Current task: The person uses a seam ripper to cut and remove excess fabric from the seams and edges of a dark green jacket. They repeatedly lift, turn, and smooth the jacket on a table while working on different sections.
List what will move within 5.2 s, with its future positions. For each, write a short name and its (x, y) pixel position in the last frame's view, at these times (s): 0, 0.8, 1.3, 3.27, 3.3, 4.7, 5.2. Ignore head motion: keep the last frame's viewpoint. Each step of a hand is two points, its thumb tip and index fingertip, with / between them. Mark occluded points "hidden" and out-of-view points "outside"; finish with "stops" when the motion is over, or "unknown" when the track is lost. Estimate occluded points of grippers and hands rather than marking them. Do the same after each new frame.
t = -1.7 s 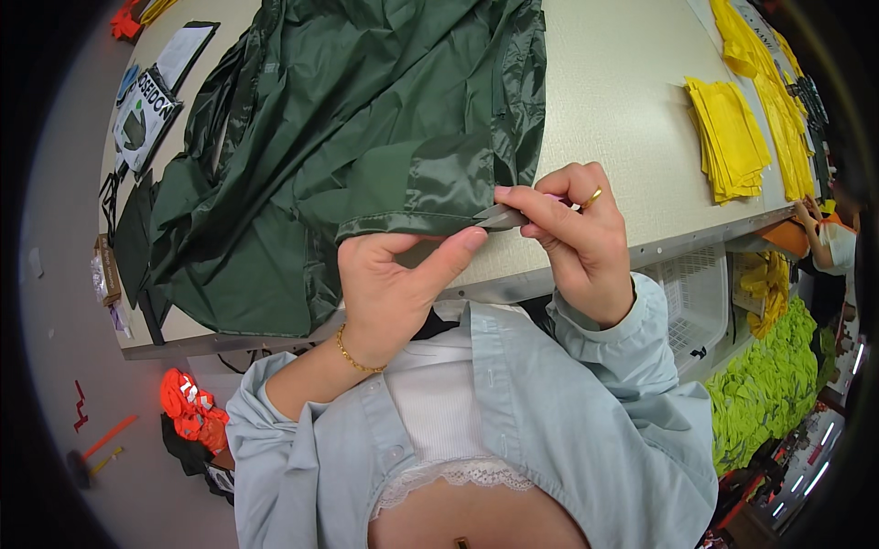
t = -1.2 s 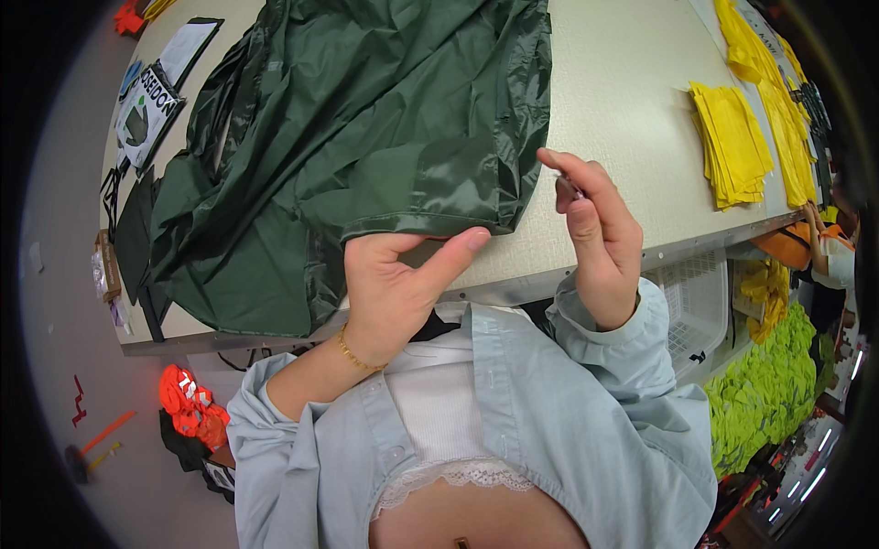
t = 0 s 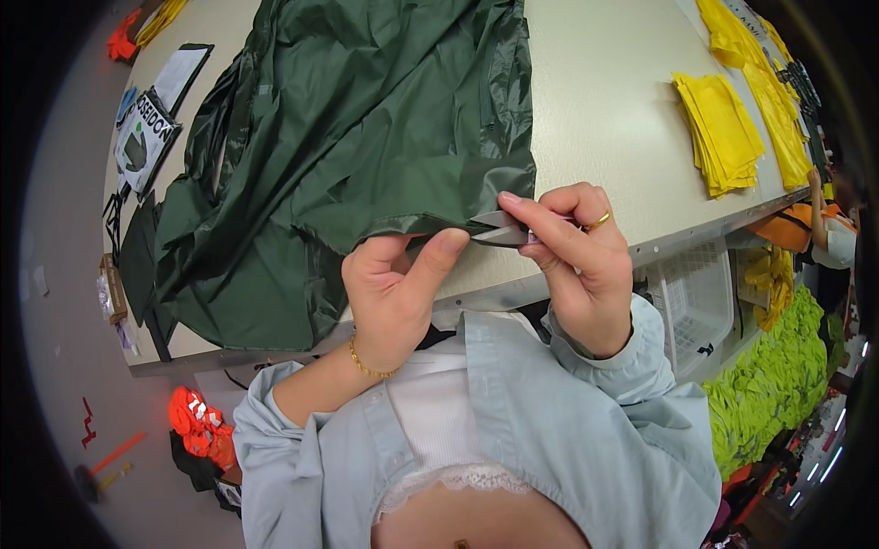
dark green jacket: (360, 148) (357, 157) (355, 156) (341, 112) (346, 113) (305, 137) (307, 148)
pink-handled thread snips: (522, 231) (513, 228) (513, 228) (371, 285) (378, 283) (414, 28) (380, 78)
left hand: (456, 236)/(452, 218) (459, 241)/(460, 220) (459, 243)/(462, 228) (413, 165)/(399, 128) (425, 170)/(412, 138) (346, 208)/(345, 148) (297, 187)/(347, 165)
right hand: (525, 250)/(509, 201) (518, 249)/(503, 200) (516, 249)/(499, 201) (375, 284)/(371, 279) (375, 292)/(372, 287) (383, 46)/(369, 41) (358, 110)/(355, 107)

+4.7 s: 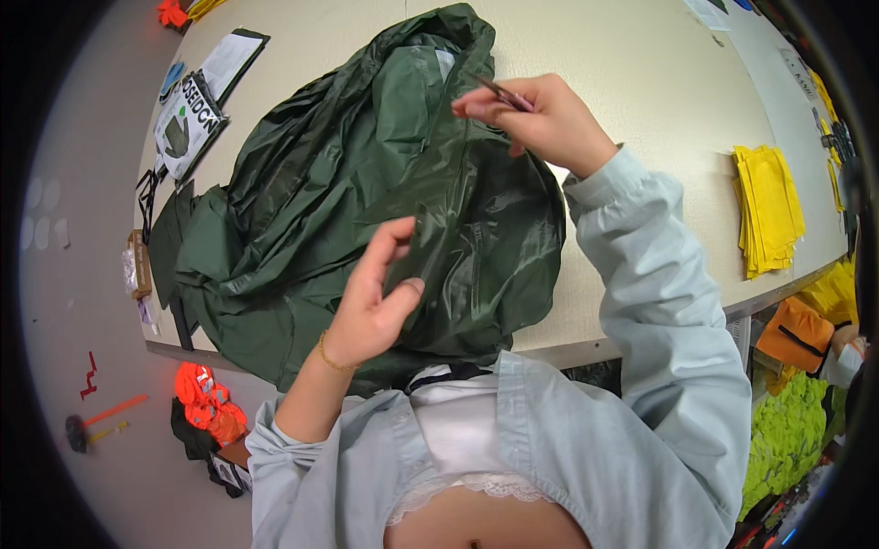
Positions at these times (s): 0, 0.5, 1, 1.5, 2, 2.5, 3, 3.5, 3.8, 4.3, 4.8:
dark green jacket: (378, 206) (378, 216) (383, 215) (388, 223) (389, 224) (389, 220) (387, 219) (390, 217) (389, 215) (385, 201) (398, 211)
pink-handled thread snips: (508, 96) (464, 149) (544, 145) (540, 225) (513, 224) (515, 214) (524, 210) (529, 204) (530, 202) (540, 231) (563, 260)
left hand: (415, 289)/(420, 224) (366, 260)/(419, 239) (428, 253)/(433, 225) (422, 234)/(452, 210) (435, 244)/(471, 216) (442, 241)/(477, 212) (451, 252)/(481, 218) (457, 247)/(488, 220) (457, 245)/(484, 220) (468, 262)/(469, 236) (465, 273)/(470, 288)
right hand: (472, 113)/(455, 98) (438, 184)/(433, 175) (481, 171)/(497, 178) (523, 240)/(519, 185) (514, 236)/(490, 203) (517, 230)/(496, 191) (521, 229)/(501, 191) (539, 212)/(507, 186) (541, 209)/(508, 187) (544, 238)/(524, 195) (562, 274)/(545, 225)

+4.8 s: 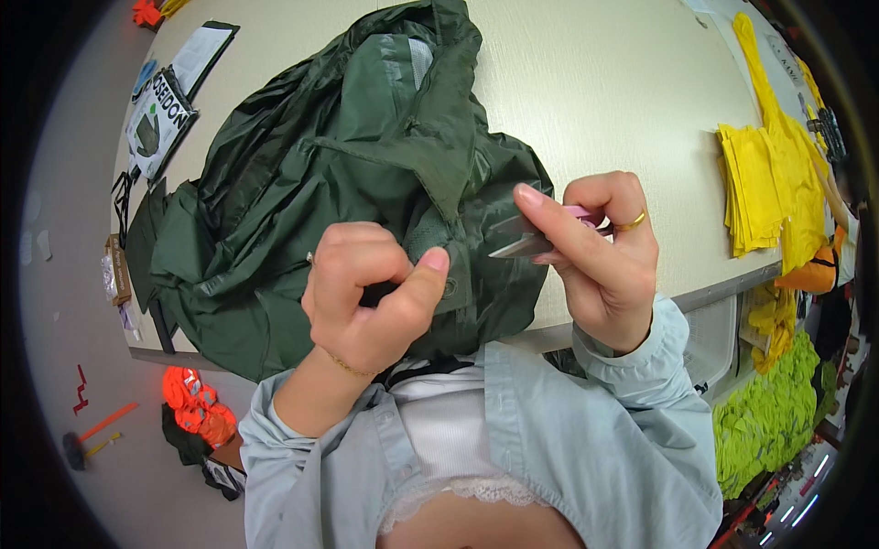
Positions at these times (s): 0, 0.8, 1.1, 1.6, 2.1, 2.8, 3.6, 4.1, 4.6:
dark green jacket: (354, 189) (374, 184) (385, 190) (376, 188) (385, 189) (382, 198) (381, 193) (391, 193) (408, 185)
pink-handled thread snips: (541, 236) (584, 216) (675, 242) (587, 244) (568, 217) (527, 248) (528, 246) (558, 196) (682, 113)
left hand: (432, 254)/(436, 271) (462, 251)/(467, 232) (467, 259)/(467, 254) (467, 255)/(471, 249) (485, 258)/(478, 246) (483, 263)/(472, 247) (487, 260)/(479, 247) (497, 264)/(490, 250) (530, 370)/(545, 354)
right hand: (541, 252)/(519, 197) (542, 217)/(555, 228) (607, 216)/(614, 194) (524, 253)/(518, 242) (583, 225)/(541, 219) (533, 263)/(510, 233) (535, 256)/(510, 233) (560, 230)/(538, 185) (657, 107)/(663, 127)

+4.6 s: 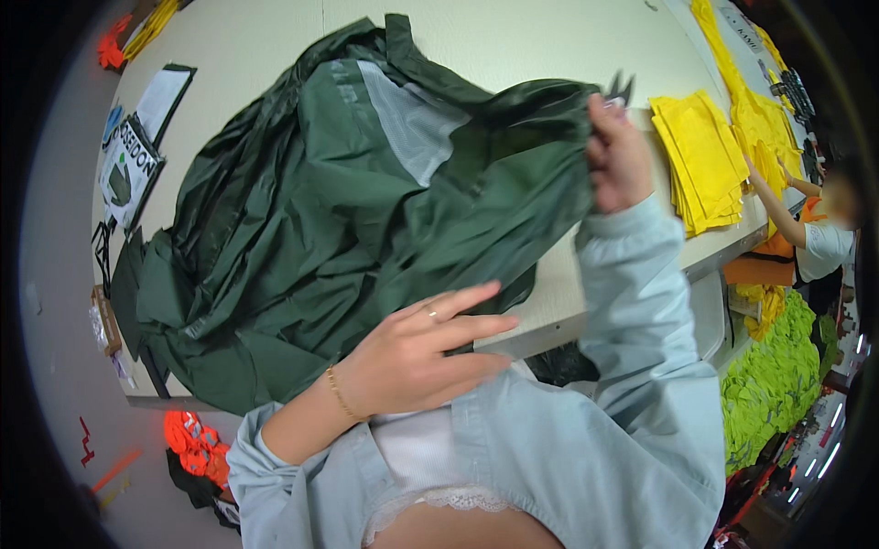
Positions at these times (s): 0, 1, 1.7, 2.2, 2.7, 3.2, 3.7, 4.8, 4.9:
dark green jacket: (354, 213) (370, 149) (333, 119) (266, 237) (300, 230) (302, 251) (291, 269) (161, 356) (170, 349)
pink-handled thread snips: (617, 100) hidden outside outside (332, 97) (231, 213) (251, 205) (148, 337) (190, 370)
left hand: (484, 376)/(495, 359) (319, 103)/(309, 88) (185, 238)/(196, 217) (236, 346)/(227, 336) (220, 281)/(196, 255) (282, 293)/(266, 268) (223, 314)/(210, 320) (158, 359)/(159, 339) (161, 360)/(158, 340)
right hand: (590, 98)/(599, 118) (427, 14)/(449, 19) outside outside unknown

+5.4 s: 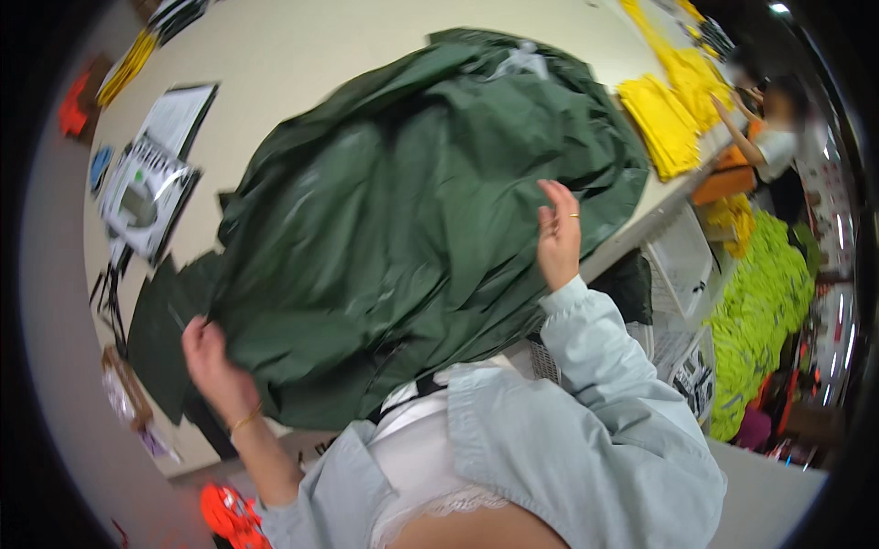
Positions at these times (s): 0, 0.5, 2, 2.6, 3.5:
dark green jacket: (412, 226) (455, 181) (487, 150) (429, 193) (418, 179)
left hand: (210, 332)/(201, 315) (203, 318)/(208, 311) (187, 314)/(147, 288) (418, 288)/(418, 297) (471, 219)/(456, 202)
right hand: (544, 211)/(543, 189) (579, 137)/(588, 120) (657, 68)/(646, 55) (494, 275)/(494, 273) (472, 265)/(468, 256)

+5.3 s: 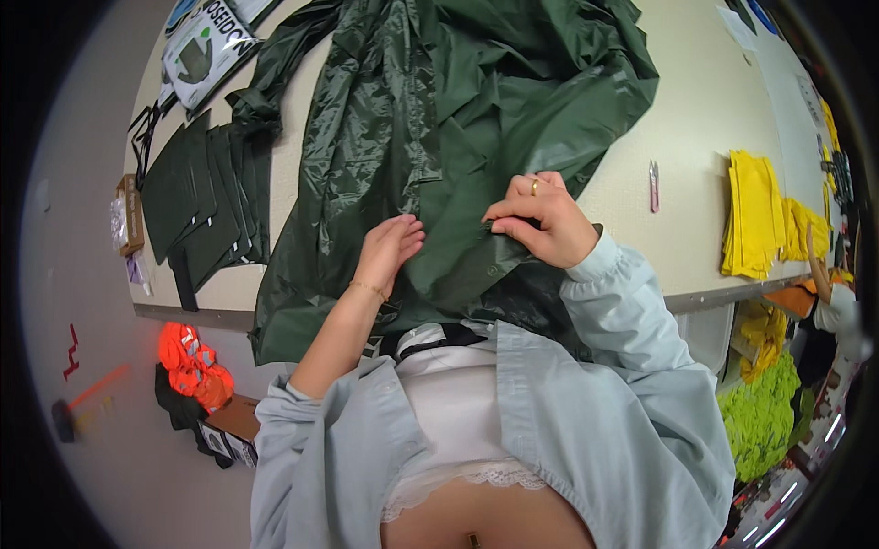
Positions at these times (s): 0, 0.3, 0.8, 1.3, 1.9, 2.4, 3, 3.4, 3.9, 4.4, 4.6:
dark green jacket: (439, 151) (438, 148) (446, 134) (442, 148) (448, 159) (453, 159) (450, 157) (449, 156) (447, 146) (474, 139) (481, 130)
left hand: (407, 213)/(414, 218) (400, 177)/(414, 185) (374, 164)/(384, 163) (440, 206)/(460, 200) (446, 213)/(468, 212) (456, 218)/(467, 222) (453, 222)/(462, 222) (442, 239)/(444, 239) (406, 271)/(412, 283) (329, 286)/(342, 306) (319, 283)/(339, 289)
right hand: (499, 228)/(494, 223) (525, 246)/(523, 244) (514, 218)/(512, 212) (486, 222)/(479, 212) (483, 223)/(481, 214) (480, 222)/(478, 220) (471, 224)/(472, 225) (471, 217)/(471, 213) (450, 251)/(452, 248) (647, 124)/(640, 142) (663, 111)/(661, 113)

